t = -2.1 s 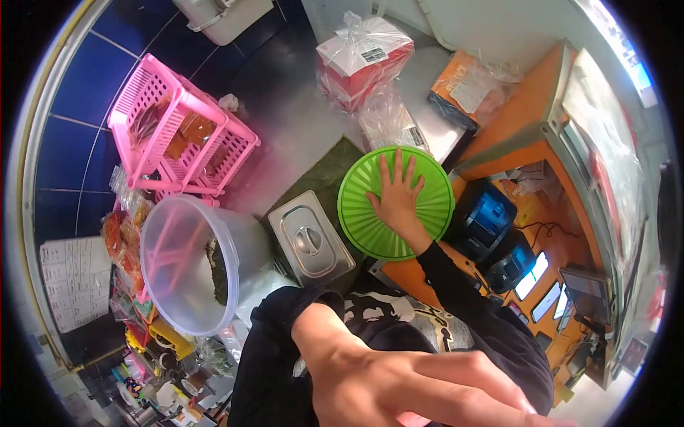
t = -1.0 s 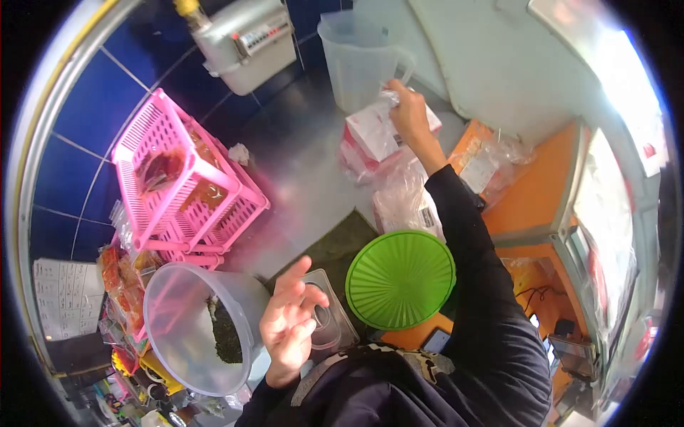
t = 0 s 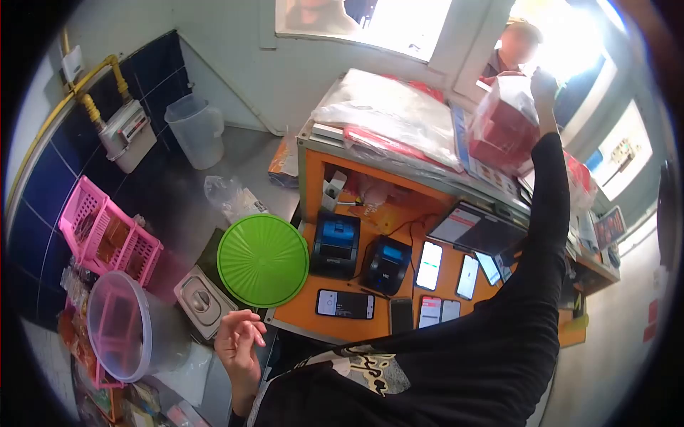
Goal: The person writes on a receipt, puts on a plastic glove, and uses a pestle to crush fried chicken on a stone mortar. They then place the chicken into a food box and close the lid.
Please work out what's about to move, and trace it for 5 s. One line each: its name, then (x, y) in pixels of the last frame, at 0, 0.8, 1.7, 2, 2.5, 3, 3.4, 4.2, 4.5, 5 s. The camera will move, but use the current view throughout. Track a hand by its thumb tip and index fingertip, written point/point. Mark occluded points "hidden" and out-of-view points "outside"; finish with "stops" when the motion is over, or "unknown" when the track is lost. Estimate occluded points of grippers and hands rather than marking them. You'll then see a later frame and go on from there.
left hand: (246, 326)/(248, 313) outside unknown
right hand: (507, 108)/(506, 109) (117, 394)/(115, 391) (114, 335)/(116, 327) (116, 347)/(124, 341) (135, 356)/(135, 349) (130, 323)/(134, 318) unknown

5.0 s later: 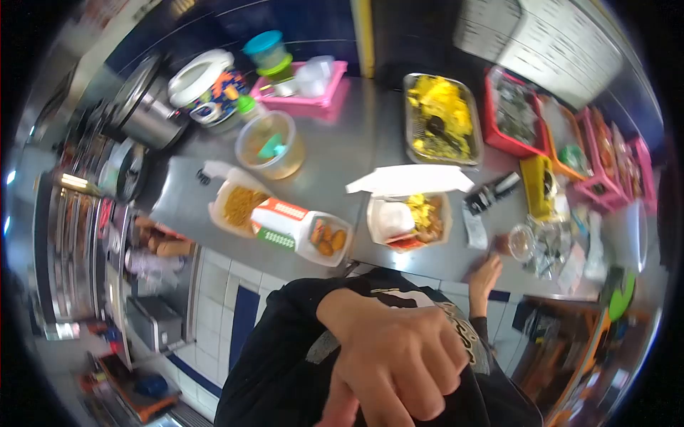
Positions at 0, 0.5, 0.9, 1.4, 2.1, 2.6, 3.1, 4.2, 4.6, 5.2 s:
thin dark pen: hidden (492, 266) (494, 252) (496, 261) (482, 251) (489, 256) (487, 255) (490, 259) hidden hidden
left hand: outside (445, 416)/outside (512, 344)/(525, 346) (465, 250)/(472, 230) (466, 255)/(473, 232) (466, 255)/(475, 231) (466, 255)/(475, 231) (461, 260)/(469, 243) (414, 243)/(419, 233) (378, 174)/(377, 171)
right hand: (482, 264)/(492, 258) (487, 269)/(490, 260) (499, 251)/(489, 248) (501, 258)/(492, 257) (479, 249)/(483, 247) (484, 252)/(488, 252) (479, 252)/(484, 252) (484, 256)/(489, 255) (479, 225)/(484, 210) (436, 181)/(441, 179)

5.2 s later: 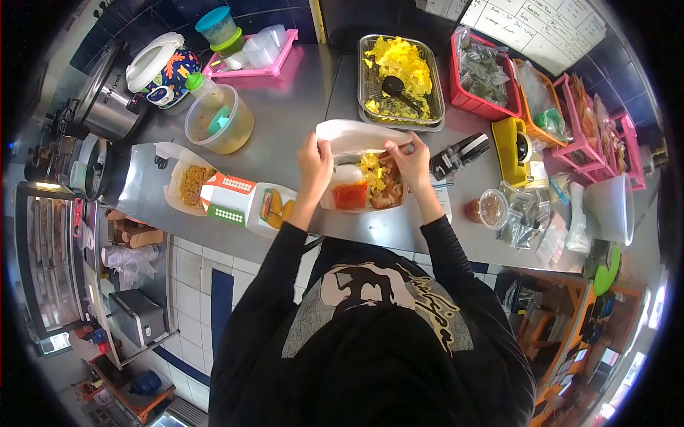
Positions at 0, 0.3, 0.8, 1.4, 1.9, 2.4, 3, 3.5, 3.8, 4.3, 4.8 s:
red food box with rice, egg and chicken: (362, 174) (363, 182) (363, 186) (365, 189) (365, 190) (369, 183) (370, 179) (373, 178) stops
small white and orange nugget box: (253, 205) (253, 205) (253, 205) (253, 205) (253, 205) (253, 205) (253, 205) (253, 205) (253, 205) (253, 205) (289, 220)
left hand: (322, 137)/(322, 134) (314, 171)/(320, 152) (322, 193)/(326, 170) (351, 198)/(345, 155) (341, 222)/(356, 172) (372, 216)/(364, 178) (385, 205)/(364, 174) (381, 205)/(368, 174) (370, 202)/(374, 180) (220, 231)/(229, 218) (261, 245)/(259, 230)
right hand: (389, 141)/(396, 140) (410, 172)/(402, 156) (402, 195)/(399, 170) (378, 214)/(369, 168) (392, 219)/(368, 185) (533, 157)/(539, 149) (526, 193)/(524, 192) (388, 200)/(391, 176) (392, 196)/(389, 172) (231, 235)/(218, 211) (295, 252)/(290, 242)

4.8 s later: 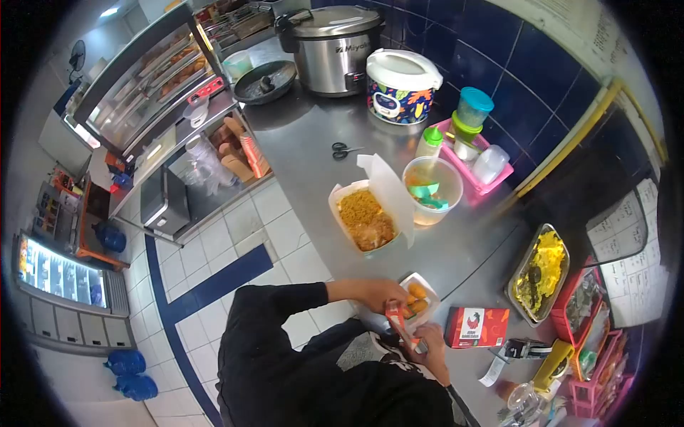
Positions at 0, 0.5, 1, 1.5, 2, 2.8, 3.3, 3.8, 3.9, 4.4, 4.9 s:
small white and orange nugget box: (411, 310) (401, 314) (403, 317) (457, 347) (465, 362) (500, 374) (496, 394) (473, 360) (479, 340) (495, 329) (489, 331)
white paper receipt: (494, 369) (494, 369) (494, 369) (494, 369) (494, 369) (494, 369) (494, 369) (494, 369) (497, 365) (499, 324) (502, 325)
left hand: (389, 316)/(399, 307) (401, 310)/(404, 293) (409, 311)/(404, 295) (470, 333)/(468, 323) (488, 344)/(487, 345) (511, 379)/(519, 360) (502, 402)/(521, 385) (490, 357)/(494, 346) (494, 336)/(492, 328) (498, 323)/(504, 310) (491, 338)/(504, 323)
right hand: (409, 342)/(417, 336) (411, 323)/(429, 304) (415, 318)/(421, 305) (474, 343)/(484, 334) (550, 391)/(555, 387) (543, 400)/(542, 401) (515, 391)/(534, 375) (493, 370)/(502, 375) (496, 368)/(504, 370) (481, 346)/(498, 329) (556, 383)/(552, 381)

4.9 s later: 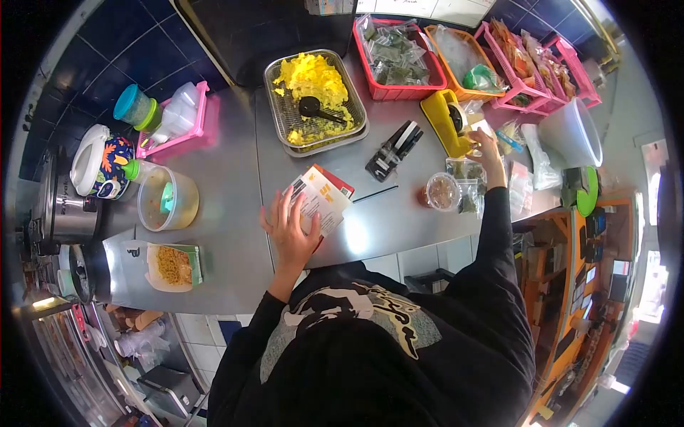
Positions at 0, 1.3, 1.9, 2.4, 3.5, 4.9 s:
left hand: (315, 215)/(302, 195) (315, 214)/(295, 193) (131, 250)/(115, 250) (133, 245)/(136, 243) (168, 299)/(154, 293) (165, 300)/(152, 285)
right hand: (474, 130)/(470, 133) (313, 183)/(300, 161) (227, 205)/(217, 181) (154, 253)/(164, 245) (174, 261)/(167, 249) (188, 265)/(180, 244)

